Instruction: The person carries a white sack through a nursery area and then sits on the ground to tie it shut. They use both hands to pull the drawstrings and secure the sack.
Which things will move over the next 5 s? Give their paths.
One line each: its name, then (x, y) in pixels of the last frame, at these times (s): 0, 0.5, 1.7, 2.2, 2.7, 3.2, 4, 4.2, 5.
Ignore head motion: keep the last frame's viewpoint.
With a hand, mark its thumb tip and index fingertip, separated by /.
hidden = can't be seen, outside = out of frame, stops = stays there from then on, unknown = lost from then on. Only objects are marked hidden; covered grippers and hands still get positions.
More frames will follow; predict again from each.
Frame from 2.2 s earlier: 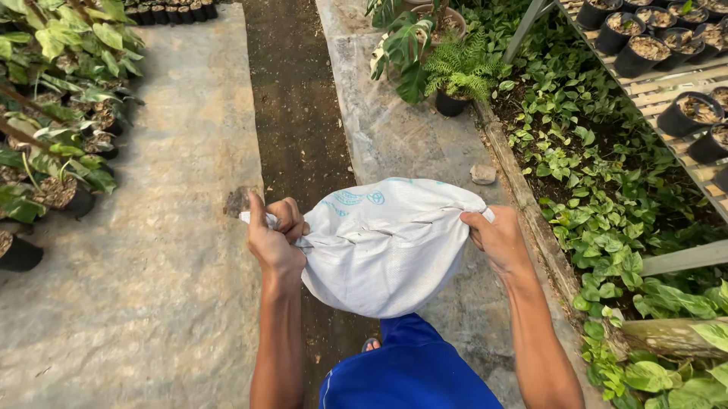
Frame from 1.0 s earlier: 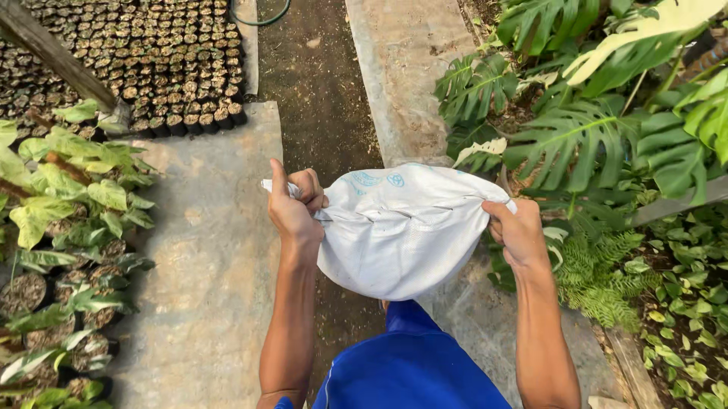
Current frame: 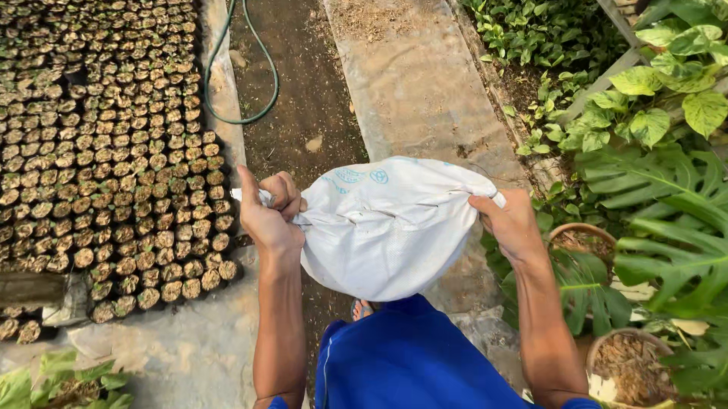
filled white sack with blue print: (384, 227) (325, 73) outside outside outside outside outside outside outside
left hand: (236, 172)/(269, 212) (210, 25)/(238, 58) outside outside outside outside outside outside outside
right hand: (474, 201)/(479, 214) (390, 60)/(395, 70) outside outside outside outside outside outside outside

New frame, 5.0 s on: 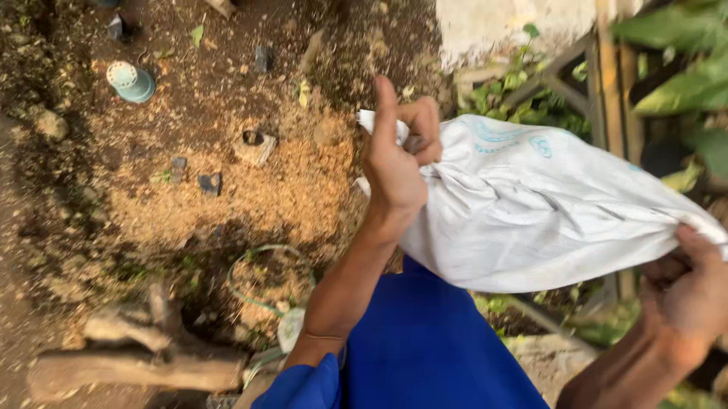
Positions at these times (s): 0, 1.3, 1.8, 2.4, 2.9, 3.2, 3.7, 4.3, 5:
filled white sack with blue print: (532, 207) outside outside outside outside outside outside outside outside
left hand: (374, 89)/(411, 151) outside outside outside outside outside outside outside outside
right hand: (684, 234)/(687, 251) outside outside outside outside outside outside outside outside

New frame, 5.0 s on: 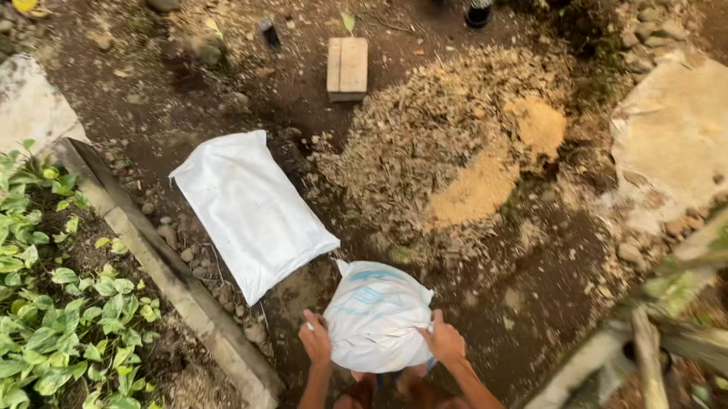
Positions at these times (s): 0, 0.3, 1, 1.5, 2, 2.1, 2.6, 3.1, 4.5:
filled white sack with blue print: (379, 318) (399, 285) (425, 266) (425, 276) (421, 275) (420, 274) (422, 273) (421, 271) (424, 265)
left hand: (307, 291)/(323, 307) (389, 263)/(374, 262) (384, 217)/(371, 208) (460, 259)/(454, 245) (447, 250)/(442, 244) (447, 249)/(443, 244) (453, 258)/(446, 248) (439, 251)/(441, 250) (453, 240)/(448, 229)
right hand: (411, 322)/(430, 308) (420, 262)/(430, 258) (465, 220)/(466, 213) (463, 251)/(457, 239) (457, 244)/(453, 235) (454, 240)/(451, 234) (451, 249)/(454, 244) (454, 256)/(455, 250) (454, 242)/(458, 237)

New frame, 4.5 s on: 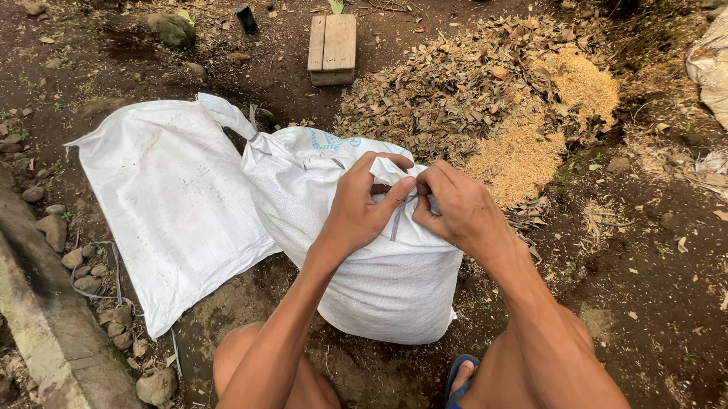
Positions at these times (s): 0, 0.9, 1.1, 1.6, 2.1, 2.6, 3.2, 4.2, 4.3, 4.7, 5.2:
filled white sack with blue print: (364, 241) (363, 234) (361, 235) (363, 231) (365, 234) (357, 236) (382, 240) (381, 273) (384, 270) stops
left hand: (411, 182)/(404, 166) (414, 169)/(393, 198) (409, 174)/(389, 204) (409, 201)/(408, 183) (416, 213)/(409, 182) (254, 120)/(242, 106) (371, 227)/(387, 215) (343, 212)/(352, 181) (352, 233)/(363, 203) (354, 235)/(359, 213) (360, 240)/(343, 238)
right hand: (420, 198)/(425, 185) (423, 198)/(428, 187) (422, 203)/(429, 192) (437, 209)/(433, 192) (420, 223)/(425, 185) (412, 206)/(424, 200) (526, 144)/(570, 107) (398, 221)/(394, 218) (402, 220)/(396, 217) (397, 253)/(397, 244) (393, 253)/(391, 242)

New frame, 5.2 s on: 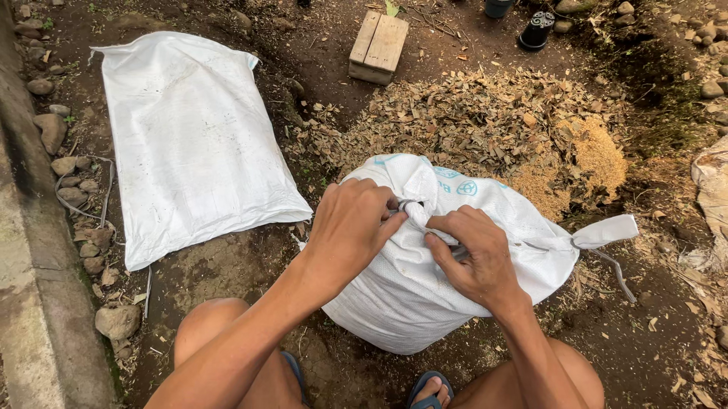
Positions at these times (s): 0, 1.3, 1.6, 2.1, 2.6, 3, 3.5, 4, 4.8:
left hand: (403, 218)/(387, 212) (416, 211)/(408, 211) (422, 216)/(416, 211) (409, 236)/(414, 206) (410, 220)/(423, 199) (394, 204)/(420, 177) (415, 198)/(412, 177) (409, 184)/(398, 165) (415, 184)/(402, 178)
right hand: (428, 238)/(430, 228) (437, 211)/(437, 194) (432, 205)/(432, 189) (422, 212)/(421, 194) (417, 204)/(428, 190) (433, 203)/(432, 204) (446, 201)/(457, 169) (420, 199)/(422, 181) (416, 190)/(429, 178)

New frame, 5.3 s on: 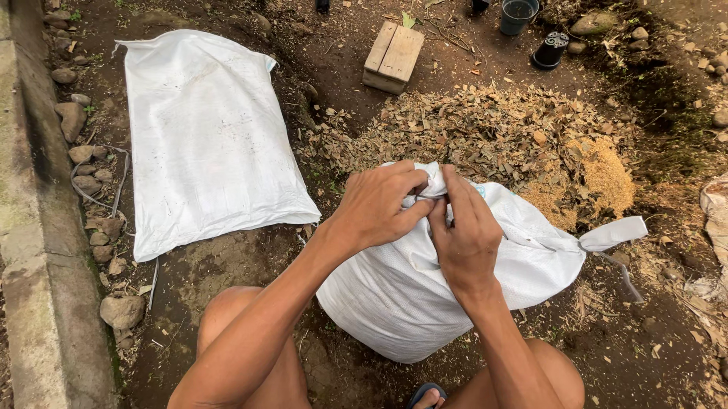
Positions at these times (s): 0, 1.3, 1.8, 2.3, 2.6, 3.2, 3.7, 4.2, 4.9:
left hand: (428, 204)/(418, 191) (427, 221)/(424, 197) (432, 217)/(428, 196) (433, 200)/(435, 182) (428, 195)/(431, 179) (429, 192)/(435, 181) (435, 214)/(439, 183) (415, 172)/(409, 168) (427, 180)/(410, 184)
right hand: (439, 198)/(449, 164) (447, 203)/(443, 199) (448, 205)/(445, 204) (446, 201)/(447, 202) (443, 204)/(442, 205) (450, 196)/(452, 185) (448, 198)/(442, 199) (448, 209)/(437, 209) (430, 201)/(458, 163)

